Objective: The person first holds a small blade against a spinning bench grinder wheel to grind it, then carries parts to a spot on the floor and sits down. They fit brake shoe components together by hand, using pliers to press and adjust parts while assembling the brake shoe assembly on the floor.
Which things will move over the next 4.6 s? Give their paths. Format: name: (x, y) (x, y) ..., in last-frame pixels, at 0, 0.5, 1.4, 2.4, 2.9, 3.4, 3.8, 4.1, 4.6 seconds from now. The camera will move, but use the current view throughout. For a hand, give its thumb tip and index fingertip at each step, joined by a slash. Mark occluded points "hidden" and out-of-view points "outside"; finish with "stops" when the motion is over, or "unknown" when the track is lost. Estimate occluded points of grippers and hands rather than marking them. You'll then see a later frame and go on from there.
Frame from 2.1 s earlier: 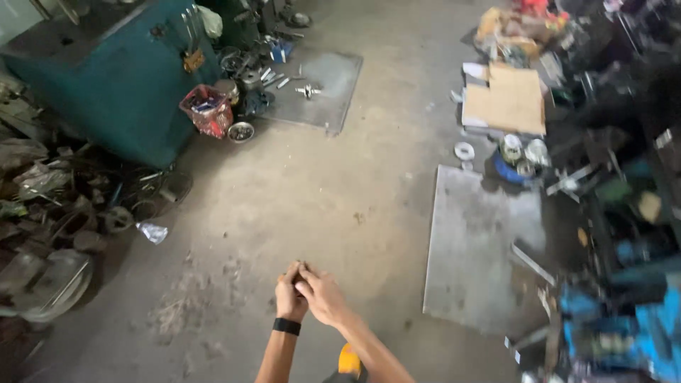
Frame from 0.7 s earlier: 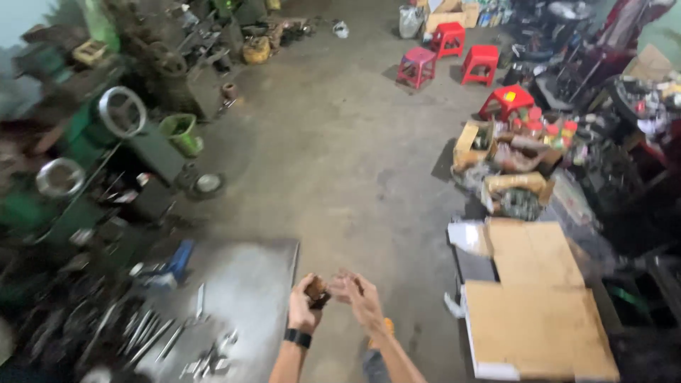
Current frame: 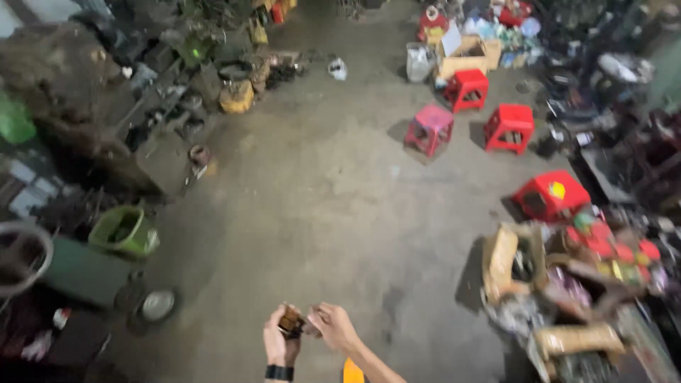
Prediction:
curved brake shoe: (292, 324) (348, 157) (354, 38) outside hidden hidden hidden hidden hidden
left hand: (279, 308)/(285, 302) (340, 148)/(342, 149) (347, 34)/(347, 36) outside (346, 8)/(346, 12) outside outside (330, 17)/(331, 21) (343, 47)/(344, 49)
right hand: (311, 316)/(308, 317) (376, 140)/(371, 143) (379, 28)/(377, 31) outside outside outside outside (329, 8)/(330, 9) (330, 35)/(330, 37)

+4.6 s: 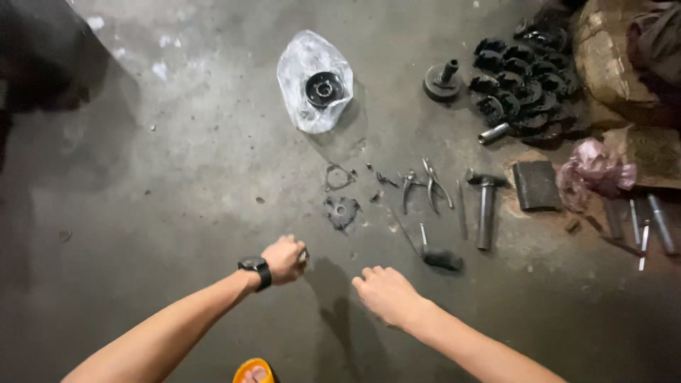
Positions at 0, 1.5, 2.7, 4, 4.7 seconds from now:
curved brake shoe: hidden (277, 199) (277, 204) (367, 236) (351, 225)
left hand: (302, 266)/(300, 256) (333, 261)/(332, 251) (279, 221)/(277, 208) (332, 239)/(337, 237) (339, 232)/(334, 228)
right hand: (367, 298)/(365, 287) (401, 280)/(399, 270) (347, 273)/(347, 265) (358, 236)/(363, 230) (352, 210)/(354, 203)

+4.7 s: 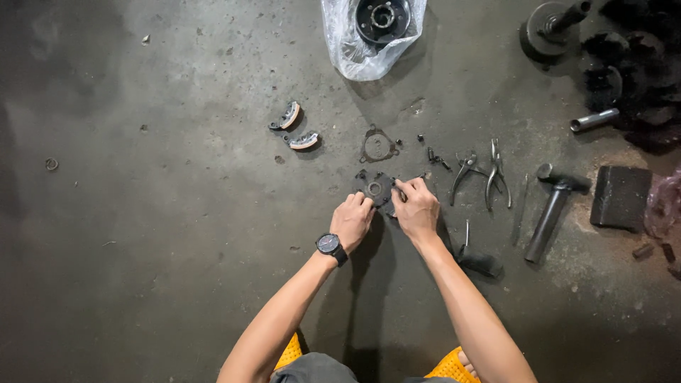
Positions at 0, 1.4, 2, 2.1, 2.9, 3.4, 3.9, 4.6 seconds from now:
curved brake shoe: (392, 210) hidden hidden hidden (378, 246) stops
curved brake shoe: (303, 141) (377, 236) (376, 232) (375, 230) (338, 196) (338, 196) (333, 192) hidden
curved brake shoe: (287, 117) (287, 117) (287, 117) (287, 117) (293, 128) (383, 227) (393, 212) hidden
left hand: (373, 211)/(369, 206) (375, 236)/(372, 237) (383, 242)/(367, 227) (376, 240)/(367, 228) (295, 145)/(293, 141) (369, 229)/(370, 229) (350, 216)/(352, 208) (344, 208)/(353, 190)
right hand: (394, 190)/(398, 182) (387, 248)/(385, 233) (390, 201)/(391, 192) (390, 198)/(391, 189) (386, 228)/(386, 220) (395, 234)/(390, 221) (390, 215)/(392, 205) (394, 208)/(394, 195)

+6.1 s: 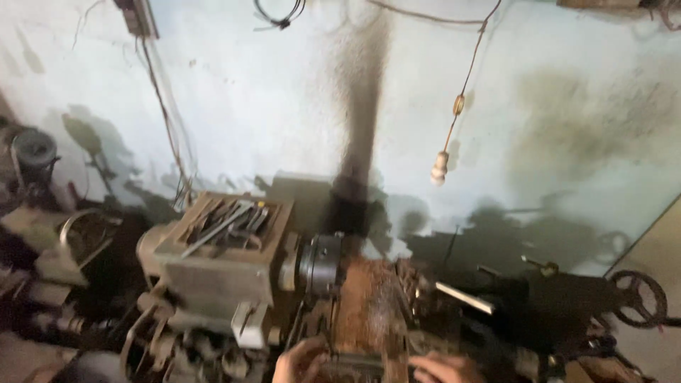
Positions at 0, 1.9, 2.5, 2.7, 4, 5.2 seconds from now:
small jar of black parts: hidden outside (315, 337) outside outside outside
right hand: (423, 360)/(415, 343) (355, 37)/(361, 2) (320, 351)/(312, 321) outside/(273, 353) outside outside

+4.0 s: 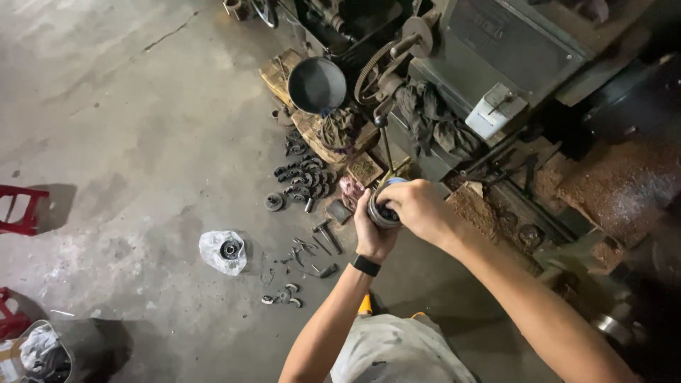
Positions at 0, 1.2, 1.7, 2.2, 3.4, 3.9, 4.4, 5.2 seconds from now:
small jar of black parts: (385, 207) (397, 218) (403, 205) (417, 209) hidden hidden hidden hidden
left hand: (365, 192)/(385, 191) (383, 189)/(409, 198) (372, 190)/(387, 188) (391, 192)/(405, 191) outside unknown
right hand: (390, 203)/(380, 196) (425, 238)/(417, 192) (416, 234)/(416, 178) (430, 220)/(443, 199) unknown

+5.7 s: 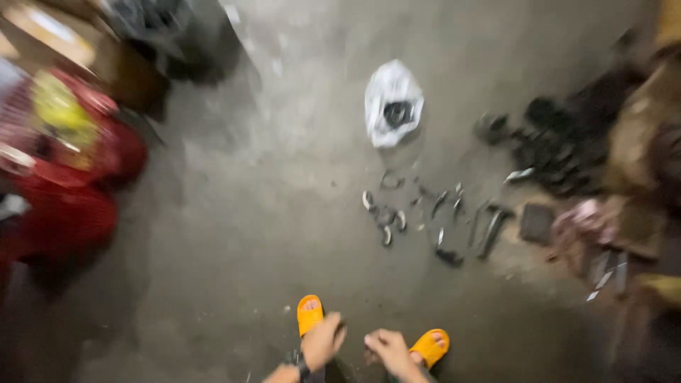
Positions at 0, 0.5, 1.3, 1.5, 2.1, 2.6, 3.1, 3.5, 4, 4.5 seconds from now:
small black rubber pieces: hidden hidden hidden hidden (378, 237) (374, 240) (367, 240) (361, 239) (372, 233) (376, 238)
left hand: (342, 334)/(339, 327) (350, 251)/(347, 243) (396, 236)/(402, 245) (384, 224)/(395, 233) (365, 219)/(391, 229) (371, 235)/(377, 237) (367, 233)/(372, 231) (357, 238)/(360, 235) (367, 231)/(373, 228) (372, 236)/(377, 234)
right hand: (371, 338)/(371, 343) (419, 295)/(421, 295) (403, 252)/(400, 247) (385, 251)/(377, 238) (391, 241)/(388, 232) (399, 240)/(403, 235) (387, 218)/(388, 213) (383, 217)/(383, 212) (391, 222)/(392, 215) (378, 242)/(377, 234)

